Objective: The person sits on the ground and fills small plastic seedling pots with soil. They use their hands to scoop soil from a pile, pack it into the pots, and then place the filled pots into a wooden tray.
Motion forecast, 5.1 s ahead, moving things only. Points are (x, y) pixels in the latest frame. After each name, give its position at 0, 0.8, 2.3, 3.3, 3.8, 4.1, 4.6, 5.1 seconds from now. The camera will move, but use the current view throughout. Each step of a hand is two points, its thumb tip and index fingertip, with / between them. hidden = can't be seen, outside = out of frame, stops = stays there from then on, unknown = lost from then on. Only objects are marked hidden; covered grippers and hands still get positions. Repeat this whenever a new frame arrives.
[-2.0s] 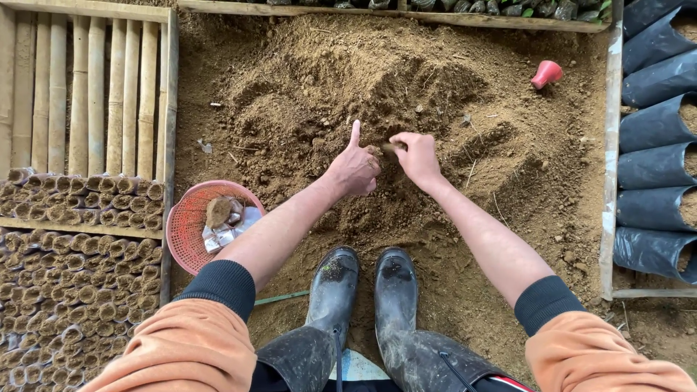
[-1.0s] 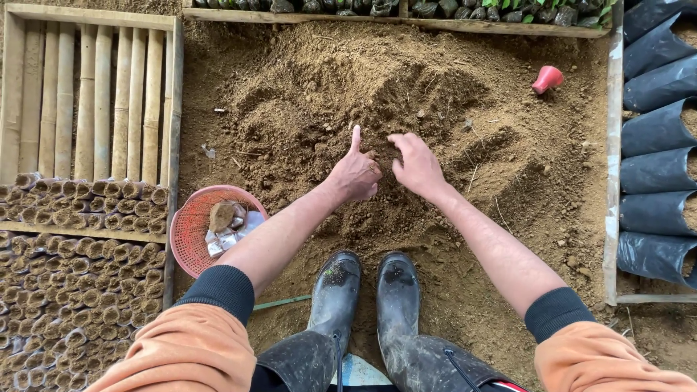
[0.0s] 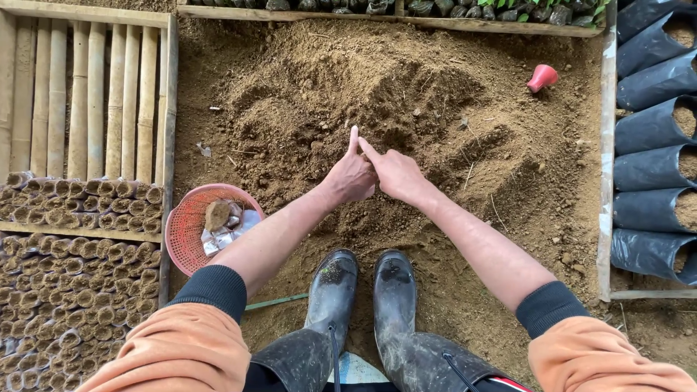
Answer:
left hand: (370, 182)/(366, 174) (366, 184)/(365, 174) (370, 186)/(365, 176) (371, 193)/(367, 183) (373, 194)/(369, 182) (370, 194)/(367, 184) (375, 200)/(370, 187) (372, 202)/(369, 187)
right hand: (387, 182)/(361, 144) (414, 184)/(408, 169) (387, 164)/(384, 140) (407, 174)/(404, 171) (384, 174)/(367, 152) (411, 185)/(404, 175) (396, 182)/(373, 153) (387, 178)/(366, 157)

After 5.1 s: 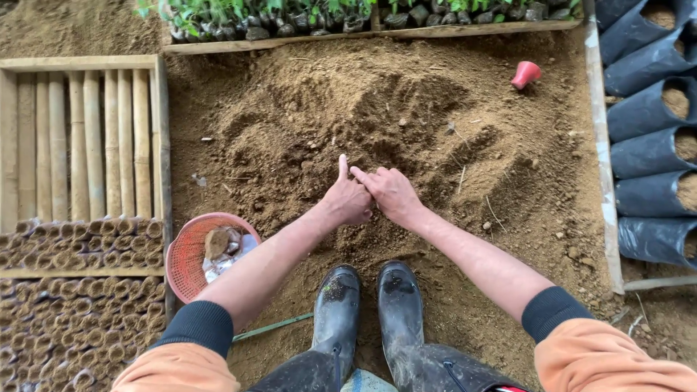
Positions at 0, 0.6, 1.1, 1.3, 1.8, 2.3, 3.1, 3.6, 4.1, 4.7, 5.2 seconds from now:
small soil-filled plastic seedling pot: hidden hidden (367, 180) (368, 181) (366, 186) (368, 192) (368, 197) (369, 198) (385, 193) stops
left hand: (365, 214)/(361, 199) (360, 219)/(362, 208) (364, 204)/(364, 203) (365, 204)/(366, 201) (357, 191)/(362, 194) (350, 179)/(378, 189) (363, 184)/(373, 187) (366, 188)/(371, 193) (382, 179)/(389, 193) (390, 177)/(392, 198) (390, 182)/(388, 203)
right hand: (378, 188)/(354, 170) (371, 186)/(353, 172) (384, 188)/(378, 179) (387, 192)/(377, 183) (378, 189)/(379, 187) (373, 194)/(372, 191) (394, 187)/(390, 164) (402, 179)/(398, 177) (383, 192)/(378, 181) (398, 195)/(395, 195) (392, 197)/(391, 194)

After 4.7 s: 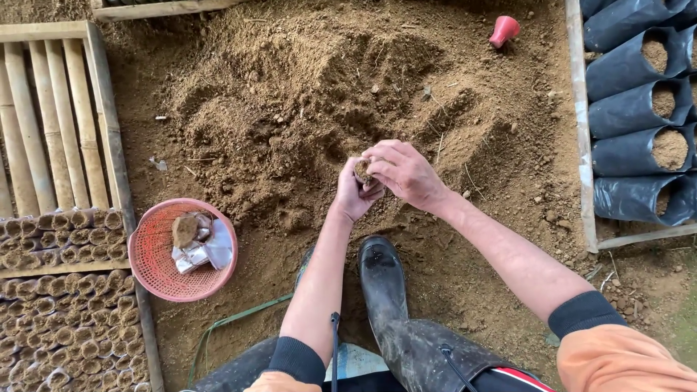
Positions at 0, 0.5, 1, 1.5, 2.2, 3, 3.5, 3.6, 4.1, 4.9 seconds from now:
small soil-filled plastic seedling pot: (363, 172) (360, 174) (357, 168) (359, 171) (350, 168) (344, 169) (356, 171) (357, 166) (357, 171) (348, 173)
left hand: (362, 152)/(365, 174) (363, 157)/(362, 180) (356, 151)/(363, 168) (361, 149)/(370, 160) (346, 151)/(358, 160) (342, 155)/(350, 161) (351, 154)/(355, 161) (353, 152)/(363, 159) (354, 150)/(360, 162) (345, 153)/(356, 164)
right hand: (371, 171)/(368, 171) (365, 174)/(364, 170) (377, 164)/(362, 159) (353, 161)/(353, 160) (379, 171)/(346, 159) (386, 160)/(377, 157) (351, 171)/(346, 156) (363, 168)/(359, 144) (363, 189)/(347, 169) (354, 189)/(343, 165)

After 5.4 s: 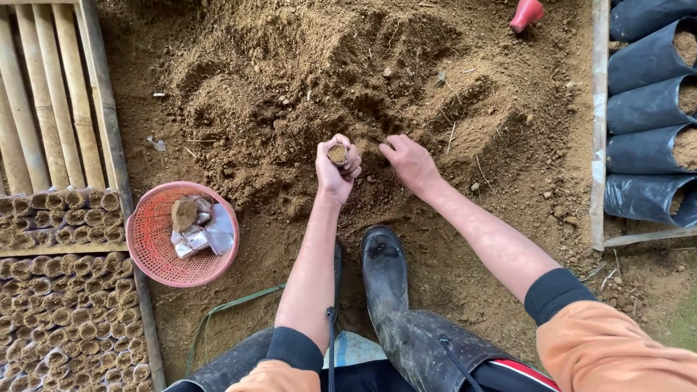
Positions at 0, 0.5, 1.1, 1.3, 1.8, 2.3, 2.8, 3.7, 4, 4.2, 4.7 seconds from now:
small soil-filled plastic seedling pot: (339, 155) (346, 155) (354, 158) (357, 160) (355, 159) (342, 158) (341, 156) (354, 161) (356, 158) stops
left hand: (333, 141)/(345, 146) (343, 138)/(351, 145) (352, 142)/(363, 148) (353, 147)/(363, 154) (351, 144)/(357, 156) (337, 143)/(351, 151) (338, 143)/(348, 147) (352, 143)/(363, 155) (358, 142)/(362, 158) (357, 137)/(362, 155) (354, 141)/(364, 150)
right hand: (392, 153)/(384, 148) (398, 119)/(384, 114) (371, 172)/(349, 147) (373, 169)/(350, 145) (377, 169)/(353, 144) (383, 161)/(363, 135) (379, 146)/(373, 144) (365, 162)/(354, 154) (362, 163)/(364, 161) (366, 162)/(362, 153) (371, 160)/(368, 158)

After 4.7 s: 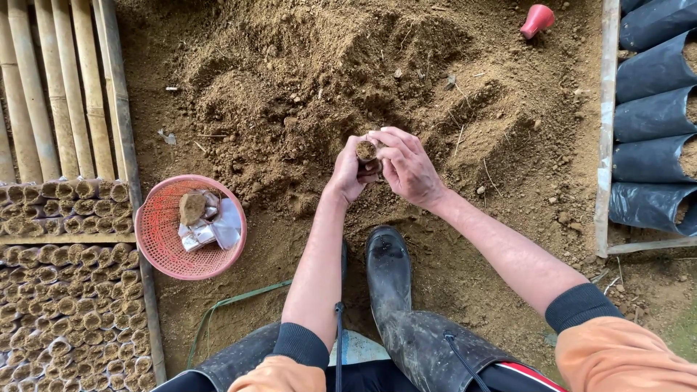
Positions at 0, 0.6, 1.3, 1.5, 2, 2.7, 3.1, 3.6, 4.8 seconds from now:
small soil-filled plastic seedling pot: (366, 152) (362, 157) (357, 155) (352, 153) (357, 154) (358, 159) stops
left hand: (364, 139)/(373, 148) (361, 138)/(372, 148) (354, 136)/(365, 151) (350, 135)/(359, 149) (354, 139)/(365, 151) (354, 144)/(367, 153) (351, 145)/(357, 156) stops
right hand: (381, 159)/(378, 157) (397, 161)/(359, 146) (395, 159)/(376, 131) (398, 163)/(387, 147) (391, 136)/(383, 132) (360, 178)/(353, 150) (356, 183)/(350, 146) (402, 150)/(390, 145) (388, 152)/(392, 139)

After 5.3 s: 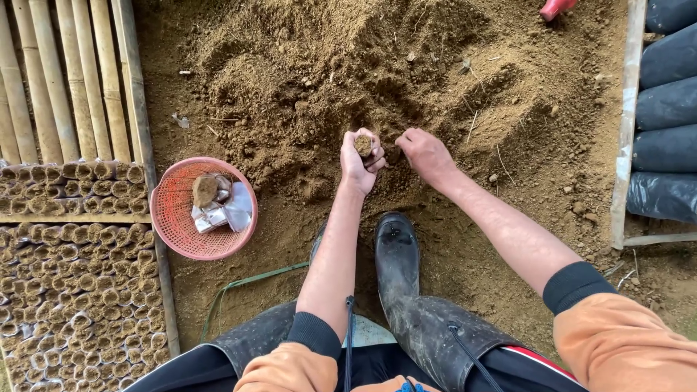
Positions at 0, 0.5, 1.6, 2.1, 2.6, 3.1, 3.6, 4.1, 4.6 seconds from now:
small soil-filled plastic seedling pot: (364, 146) (368, 143) (369, 150) (368, 150) (366, 151) (365, 150) (366, 150) (367, 150) (380, 132)
left hand: (361, 132)/(370, 139) (364, 130)/(371, 138) (364, 134)/(376, 142) (363, 134)/(374, 142) (361, 134)/(373, 144) (351, 129)/(372, 135) (348, 131)/(370, 137) (346, 132)/(378, 147) (366, 140)/(367, 142)
right hand: (407, 146)/(402, 145) (379, 143)/(373, 133) (370, 165)/(362, 139) (370, 165)/(358, 143) (370, 164)/(360, 136) (366, 167)/(357, 139) (369, 161)/(357, 137) (367, 163)/(361, 144) (366, 161)/(371, 143)

